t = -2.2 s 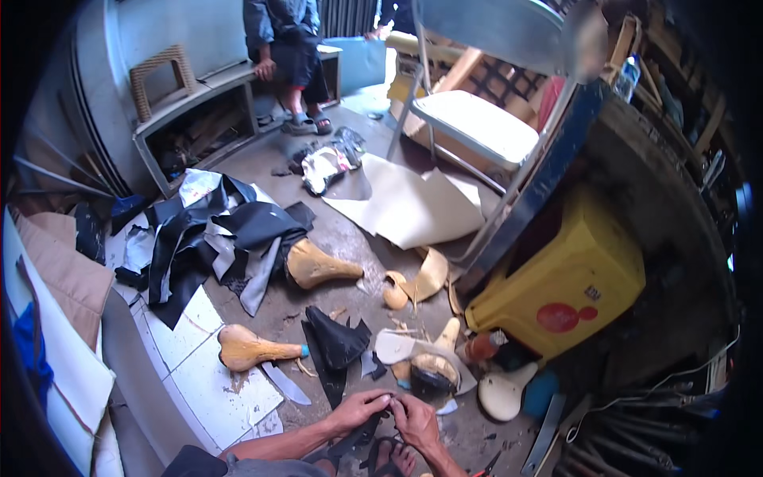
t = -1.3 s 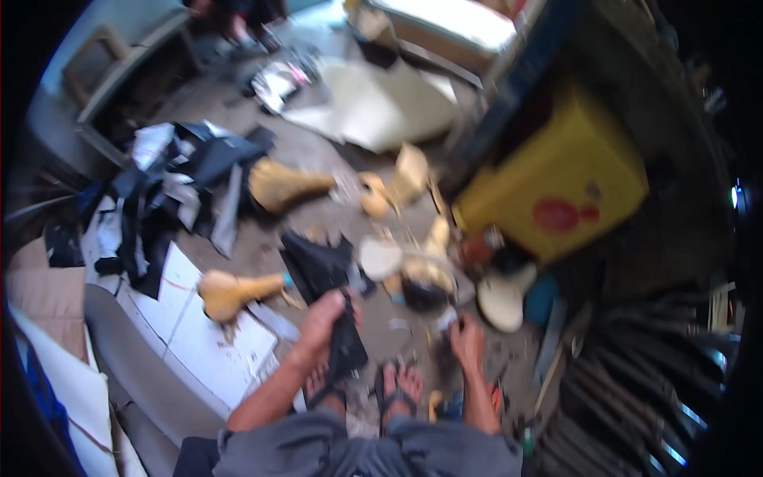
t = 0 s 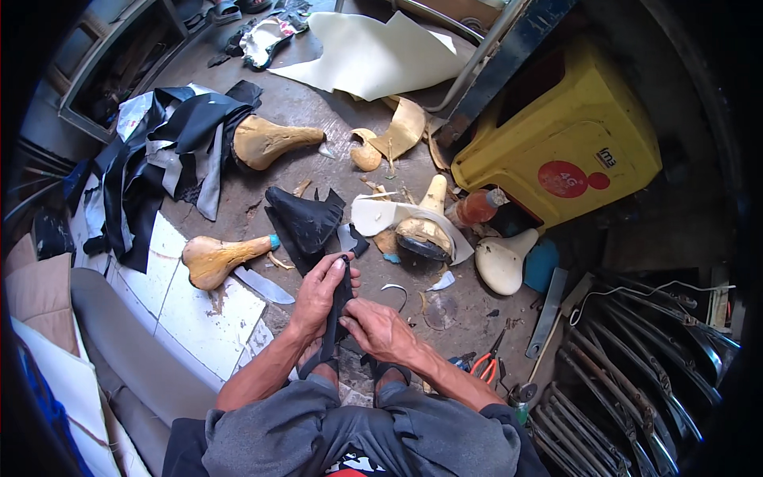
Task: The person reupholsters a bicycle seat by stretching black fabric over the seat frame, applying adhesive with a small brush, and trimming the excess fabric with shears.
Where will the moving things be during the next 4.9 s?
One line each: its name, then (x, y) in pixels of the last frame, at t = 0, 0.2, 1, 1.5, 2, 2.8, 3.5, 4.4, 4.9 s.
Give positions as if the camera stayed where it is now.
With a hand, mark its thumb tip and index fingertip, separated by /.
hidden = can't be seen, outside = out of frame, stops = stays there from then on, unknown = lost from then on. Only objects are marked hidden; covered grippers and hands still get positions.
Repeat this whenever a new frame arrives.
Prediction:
left hand: (339, 261)/(352, 257) (344, 265)/(356, 263) (350, 269)/(359, 266) (307, 248)/(327, 250) (306, 245)/(327, 247) (350, 268)/(352, 267) (326, 258)/(334, 255) (346, 271)/(347, 264) (357, 279)/(356, 275)
right hand: (346, 322)/(352, 316) (345, 328)/(353, 320) (347, 328)/(354, 323) (449, 299)/(455, 299) (398, 316)/(405, 319) (353, 334)/(362, 331) (442, 311)/(448, 312) (337, 344)/(339, 337) (340, 351)/(341, 341)

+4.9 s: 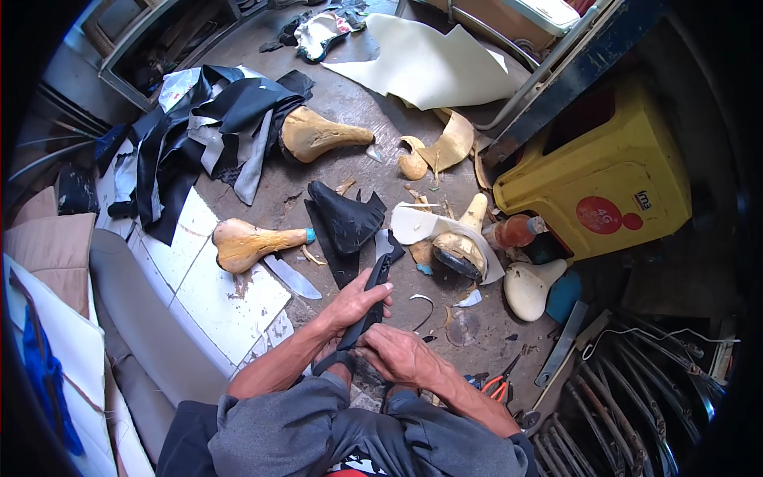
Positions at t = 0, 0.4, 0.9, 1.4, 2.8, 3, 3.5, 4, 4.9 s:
bare black plastic saddle shell: (371, 304) (368, 311) (364, 310) (328, 298) (294, 292) stops
black covered bicycle saddle: (346, 216) (346, 216) (346, 216) (346, 216) (336, 223) (340, 250) (327, 263) (362, 260) (379, 267)
black metal shears: hidden hidden hidden hidden (509, 396) (509, 396) (512, 399) (410, 275) (429, 298)
left hand: (390, 285)/(388, 280) (392, 287)/(388, 279) (384, 279)/(382, 275) (312, 262)/(318, 265) (332, 195)/(336, 197) (321, 191)/(366, 192) (316, 200)/(362, 203) (338, 208)/(332, 215) (377, 239)/(350, 228)
right hand: (363, 354)/(366, 344) (365, 352)/(374, 345) (366, 349)/(371, 341) (493, 332)/(495, 333) (496, 411)/(510, 408) (497, 409)/(510, 409) (524, 375)/(542, 378) (384, 292)/(412, 260) (404, 288)/(424, 275)

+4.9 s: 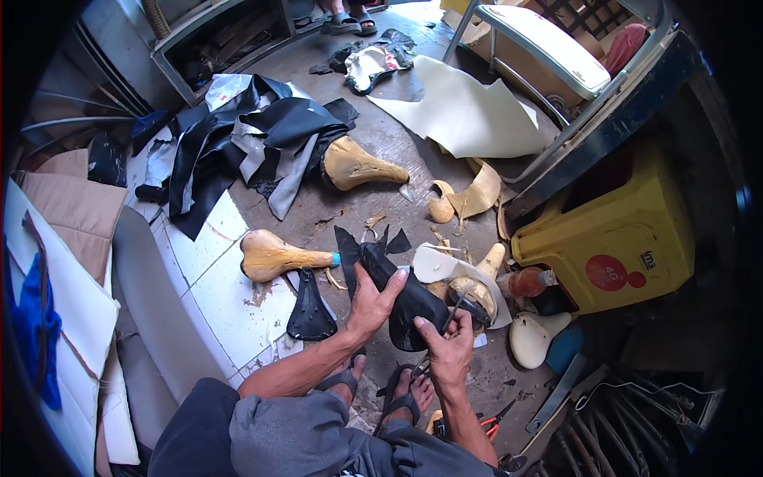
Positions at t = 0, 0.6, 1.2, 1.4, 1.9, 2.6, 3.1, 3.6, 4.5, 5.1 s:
black covered bicycle saddle: (403, 298) (353, 306) (423, 238) (482, 243) (485, 349) (503, 355) (502, 329) (481, 326) (458, 342) (465, 341)
black metal shears: (444, 333) (469, 384) (470, 397) (470, 397) (470, 397) (470, 397) (470, 397) (470, 397) hidden hidden
yellow-handled screwdriver: hidden hidden hidden hidden outside outside outside (578, 381) (535, 352) (539, 358)
left hand: (404, 273)/(379, 259) (345, 266)/(364, 271) (435, 188)/(440, 200) (505, 200)/(500, 212) (526, 293)/(509, 309) (537, 306)/(530, 323) (523, 278)/(526, 299) (488, 274)/(488, 290) (465, 284)/(476, 310) (482, 292)/(471, 313)
right hand: (421, 321)/(441, 312) (451, 385)/(468, 379) outside outside outside outside outside (568, 405)/(581, 391) (519, 355)/(526, 348) (523, 359)/(533, 354)

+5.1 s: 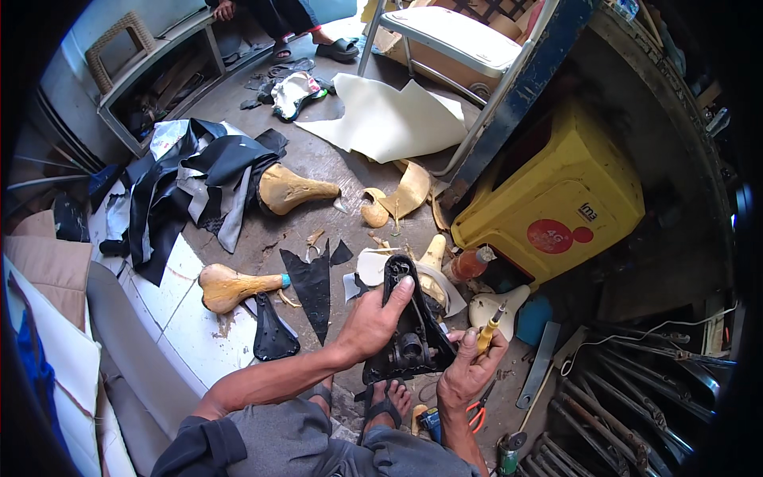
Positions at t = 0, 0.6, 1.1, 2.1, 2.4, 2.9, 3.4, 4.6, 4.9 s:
black covered bicycle saddle: (408, 329) (327, 342) (318, 348) (313, 375) (316, 381) (319, 375) (326, 337) (352, 324) (354, 326)
yellow-handled screwdriver: (489, 332) (408, 364) (374, 366) (356, 392) (348, 397) (353, 393) (384, 356) (420, 349) (422, 350)
left hand: (408, 279)/(409, 302) (317, 274)/(349, 316) (319, 276)/(347, 319) (340, 329)/(343, 356) (343, 331)/(341, 360) (343, 327)/(345, 352) (303, 284)/(340, 261) (325, 276)/(329, 258) (316, 267)/(331, 267)
right hand: (470, 335)/(481, 329) (401, 374)/(406, 352) (380, 377)/(382, 355) (363, 403)/(361, 386) (356, 407)/(354, 392) (359, 399)/(359, 388) (375, 359)/(366, 361) (386, 351)/(406, 349) (384, 355)/(408, 350)

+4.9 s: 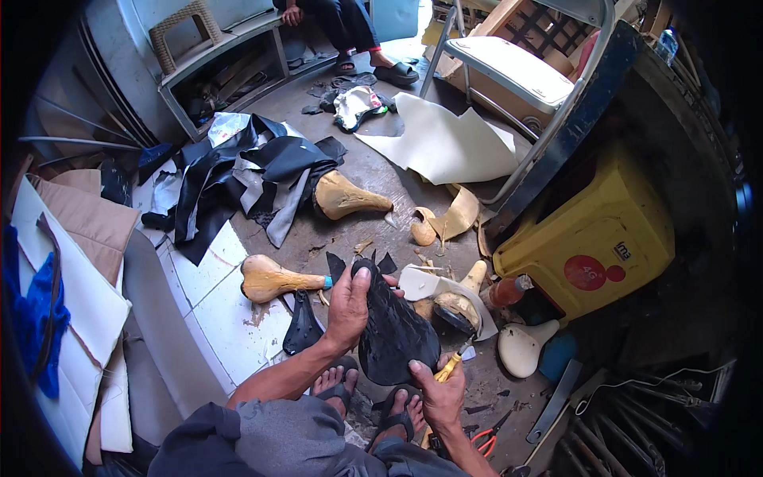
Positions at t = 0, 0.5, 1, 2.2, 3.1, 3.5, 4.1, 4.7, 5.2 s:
black covered bicycle saddle: (391, 332) (399, 333) (392, 348) (400, 324) (421, 339) (398, 364) stops
yellow-handled screwdriver: (451, 365) (456, 366) (428, 335) (413, 349) (468, 354) (464, 356) (465, 354) stops
left hand: (364, 270)/(378, 273) (374, 277)/(388, 274) (397, 302)/(401, 286) (400, 348)/(412, 318) (408, 315)/(405, 285) (424, 352)/(426, 334) (421, 355)/(425, 330) (413, 362)/(425, 328) (415, 361)/(421, 325)
right hand: (414, 364)/(437, 364) (423, 364)/(439, 367) (431, 344)/(438, 324) (415, 356)/(413, 344) (443, 348)/(454, 338) (438, 354)/(450, 340) (438, 352)/(452, 337) stops

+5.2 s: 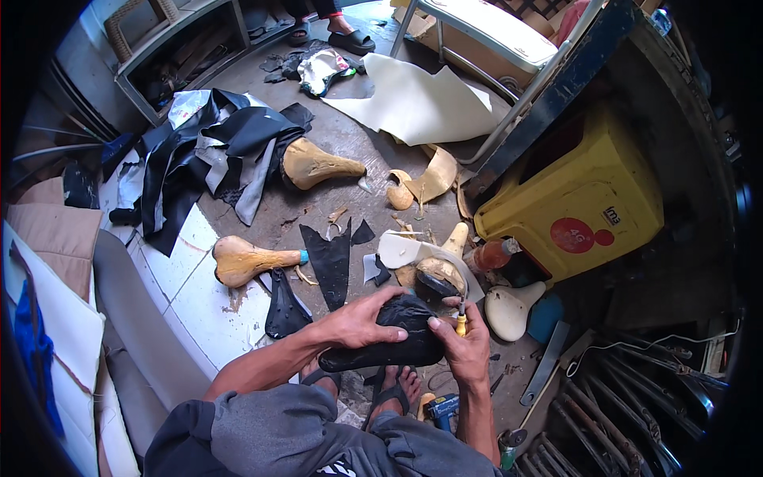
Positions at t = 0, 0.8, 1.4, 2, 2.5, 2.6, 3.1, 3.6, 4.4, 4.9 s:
black covered bicycle saddle: (391, 337) (405, 332) (430, 305) (407, 315) (397, 331) (397, 330) (391, 330) (394, 327) (390, 324) (394, 309)
yellow-handled screwdriver: (461, 322) (462, 322) (451, 354) (458, 338) (445, 329) (427, 325) (430, 327) (447, 329) (414, 322) (409, 328)
left hand: (404, 336)/(407, 295) (408, 324)/(413, 290) (388, 329)/(395, 329) (408, 325)/(398, 292) (399, 308)/(393, 289) (399, 306)/(392, 288) (402, 303)/(391, 286) (397, 301)/(389, 285) (397, 310)/(386, 289) (393, 320)/(386, 294)
right hand: (433, 321)/(444, 303) (423, 338)/(452, 300) (449, 341)/(454, 336) (429, 332)/(448, 312) (432, 328)/(441, 307) (424, 333)/(430, 311) (424, 330)/(429, 312) (434, 330)/(442, 315) (416, 334)/(419, 314) (407, 337)/(412, 324)

